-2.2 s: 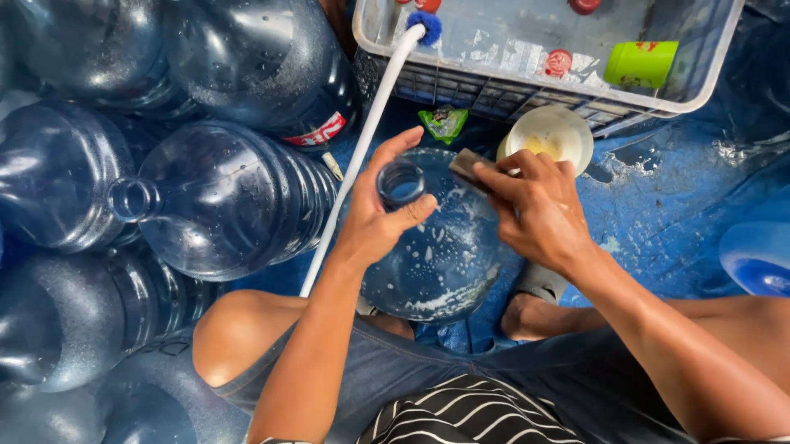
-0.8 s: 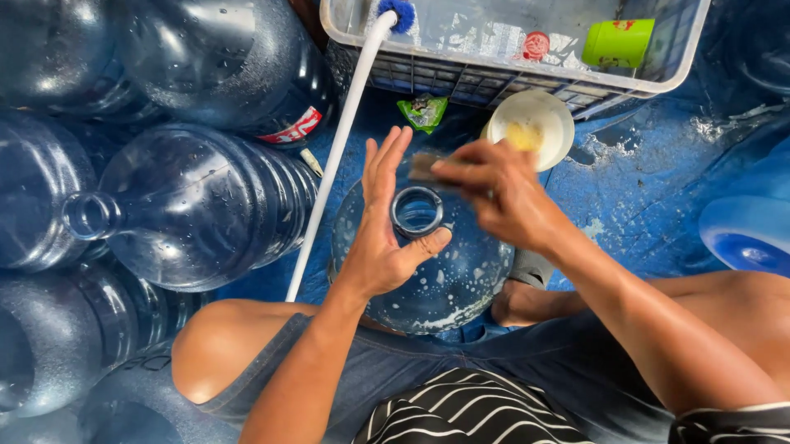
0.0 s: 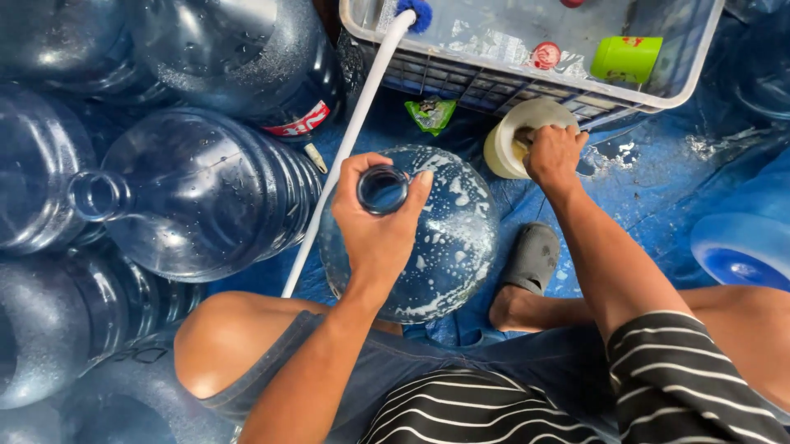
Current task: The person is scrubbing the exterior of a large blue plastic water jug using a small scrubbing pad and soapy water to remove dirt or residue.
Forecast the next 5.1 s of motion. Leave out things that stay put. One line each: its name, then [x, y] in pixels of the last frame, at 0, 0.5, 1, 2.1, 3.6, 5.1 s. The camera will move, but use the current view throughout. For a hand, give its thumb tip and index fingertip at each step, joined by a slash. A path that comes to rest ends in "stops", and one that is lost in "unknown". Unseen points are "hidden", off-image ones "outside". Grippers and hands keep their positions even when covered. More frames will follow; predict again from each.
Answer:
large blue plastic water jug: [411, 234] [416, 201] [415, 212] [407, 209] [397, 206] [394, 211]
small gray-brown scrubbing pad: [526, 137] [541, 125] [425, 119] [491, 193] [462, 235] [474, 195]
left hand: [430, 177]/[389, 167] [415, 198]/[393, 170] [410, 179]/[401, 159] [389, 154]/[380, 151] [355, 139]/[350, 127] [372, 156]/[363, 148]
right hand: [530, 145]/[527, 138] [549, 128]/[546, 117] [442, 158]/[425, 126] [489, 229]/[481, 211] [461, 259]/[450, 249] [489, 224]/[464, 214]

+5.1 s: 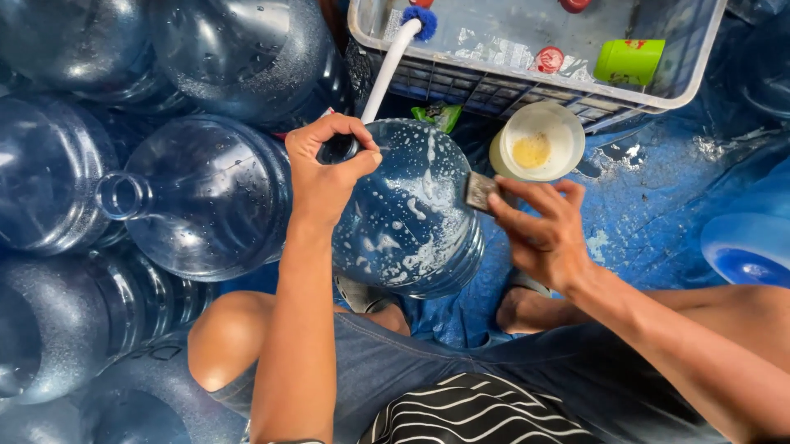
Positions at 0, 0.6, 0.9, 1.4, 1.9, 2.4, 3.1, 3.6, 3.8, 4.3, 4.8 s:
large blue plastic water jug: [402, 207] [399, 211] [397, 208] [395, 209] [390, 208] [394, 215] [414, 195] [403, 195] [407, 198] [400, 190] [404, 197]
small gray-brown scrubbing pad: [481, 194] [436, 260] [451, 245] [471, 207] [443, 241] [451, 230] [431, 248] [486, 191] [469, 225] [472, 193] [441, 250]
left hand: [381, 154]/[372, 146] [370, 164]/[360, 158] [361, 165]/[342, 156] [363, 168]/[341, 156] [362, 164]/[340, 152] [373, 177]/[354, 165] [382, 196]/[359, 182] [367, 195]/[342, 178] [368, 199]/[342, 183] [353, 134]/[339, 132] [360, 147]/[342, 144]
right hand: [497, 222]/[472, 212] [475, 264]/[444, 257] [473, 246]/[457, 244] [474, 233]/[470, 224] [461, 245]/[451, 241] [470, 237]/[453, 232] [471, 255]/[436, 244] [485, 220]/[481, 209] [480, 232]/[473, 229] [466, 222]/[466, 208] [459, 244]/[446, 245]

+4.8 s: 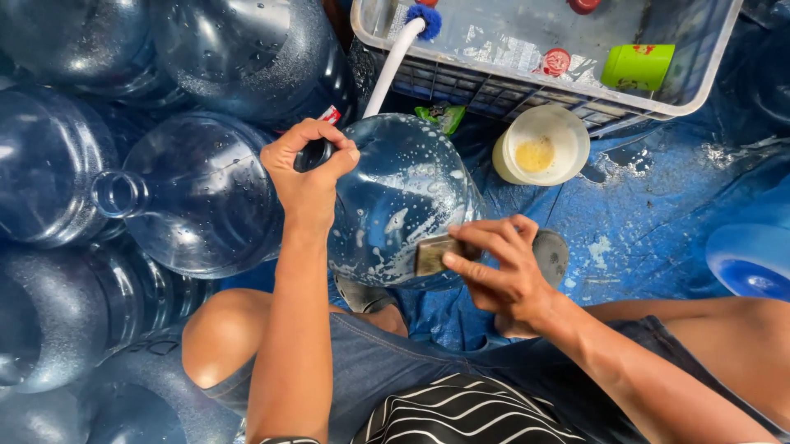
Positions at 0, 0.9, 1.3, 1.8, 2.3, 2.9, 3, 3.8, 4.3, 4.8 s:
large blue plastic water jug: [402, 201] [399, 211] [396, 207] [405, 214] [407, 221] [409, 242] [405, 238] [410, 231] [408, 232] [397, 218]
small gray-brown scrubbing pad: [438, 255] [452, 190] [438, 241] [423, 226] [450, 194] [449, 175] [440, 196] [422, 251] [445, 201] [448, 251]
left hand: [360, 149]/[341, 146] [378, 166]/[361, 162] [370, 161]/[351, 156] [396, 168]/[381, 165] [409, 170]/[398, 171] [441, 182]/[430, 188] [433, 177]/[421, 186] [430, 185]/[427, 166] [421, 187]/[422, 164] [374, 141]/[346, 134]
right hand: [457, 249]/[443, 250] [470, 216]/[449, 199] [465, 250]/[445, 242] [460, 239]/[433, 228] [467, 224]/[451, 205] [445, 211]/[444, 178] [438, 223]/[438, 188] [466, 266]/[425, 244] [491, 227]/[439, 215] [471, 262]/[448, 248]

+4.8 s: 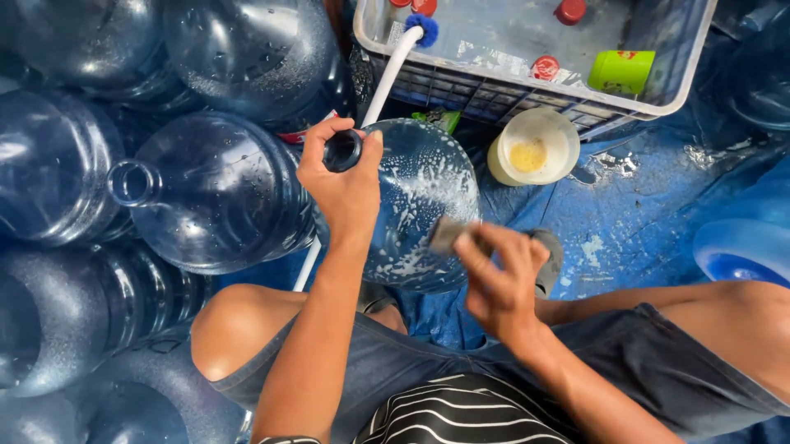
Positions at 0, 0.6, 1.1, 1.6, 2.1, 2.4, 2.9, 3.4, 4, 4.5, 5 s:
large blue plastic water jug: [401, 205] [409, 197] [421, 189] [422, 206] [430, 212] [428, 213] [432, 221] [433, 224] [438, 225] [436, 230] [432, 233]
small gray-brown scrubbing pad: [451, 237] [463, 182] [418, 250] [464, 226] [447, 222] [470, 212] [493, 177] [487, 183] [476, 181] [450, 152] [453, 162]
left hand: [380, 130]/[353, 123] [381, 143]/[355, 124] [363, 130]/[338, 111] [397, 159]/[376, 137] [412, 174]/[395, 152] [419, 180]/[405, 156] [438, 163]/[443, 158] [448, 159]/[448, 158] [449, 157]/[444, 157] [446, 160]/[442, 156] [441, 157]/[437, 159]
right hand: [472, 248]/[451, 233] [485, 218]/[466, 198] [457, 254]/[430, 245] [499, 244]/[464, 219] [492, 248]/[453, 220] [503, 251]/[473, 218] [486, 215]/[479, 189] [477, 221]/[484, 185] [459, 222]/[465, 186] [473, 184]/[450, 156] [496, 189]/[455, 164]

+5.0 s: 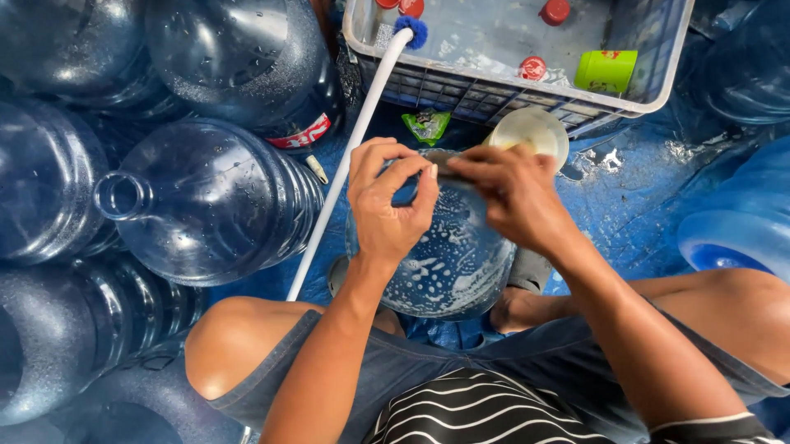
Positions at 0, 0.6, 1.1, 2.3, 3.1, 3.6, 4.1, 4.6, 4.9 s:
large blue plastic water jug: [430, 237] [407, 227] [398, 225] [419, 195] [422, 215] [399, 209] [403, 204] [395, 215] [398, 220]
small gray-brown scrubbing pad: [446, 165] [451, 258] [467, 235] [519, 159] [438, 129] [469, 175] [414, 229] [459, 188] [458, 211]
left hand: [435, 161]/[432, 163] [380, 145]/[365, 137] [352, 138]/[338, 132] [376, 130]/[363, 122] [411, 143]/[404, 145] [352, 123]/[341, 114] [350, 128]/[340, 117] [346, 138]/[331, 129] [352, 146]/[333, 137]
right hand: [488, 190]/[448, 167] [478, 274]/[463, 256] [462, 267]/[449, 252] [526, 181]/[531, 153] [467, 164]/[441, 136] [468, 216]/[462, 192] [459, 245]/[433, 228] [462, 223]/[455, 210] [462, 230]/[459, 216]

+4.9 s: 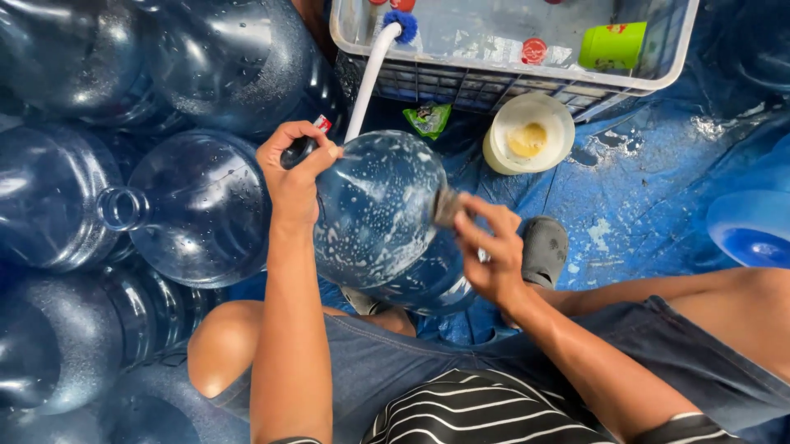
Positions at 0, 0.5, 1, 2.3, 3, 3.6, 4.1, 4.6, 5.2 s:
large blue plastic water jug: [389, 218] [392, 219] [406, 210] [409, 194] [407, 183] [415, 187] [411, 188] [410, 191] [413, 194]
small gray-brown scrubbing pad: [448, 207] [450, 175] [534, 138] [473, 164] [460, 175] [462, 187] [464, 166] [473, 155] [484, 163]
left hand: [338, 147]/[318, 140] [346, 171]/[322, 155] [343, 189]/[317, 168] [333, 146]/[313, 150] [316, 144]/[299, 149] [323, 145]/[306, 149] [333, 146]/[315, 149] [342, 145]/[323, 146] [353, 147]/[331, 149]
right hand: [456, 226]/[448, 213] [470, 207]/[456, 189] [534, 146]/[541, 134] [479, 191]/[479, 156] [457, 202]/[463, 159] [447, 210]/[463, 166] [463, 194]/[471, 157] [482, 176]/[480, 144] [492, 183]/[491, 161]

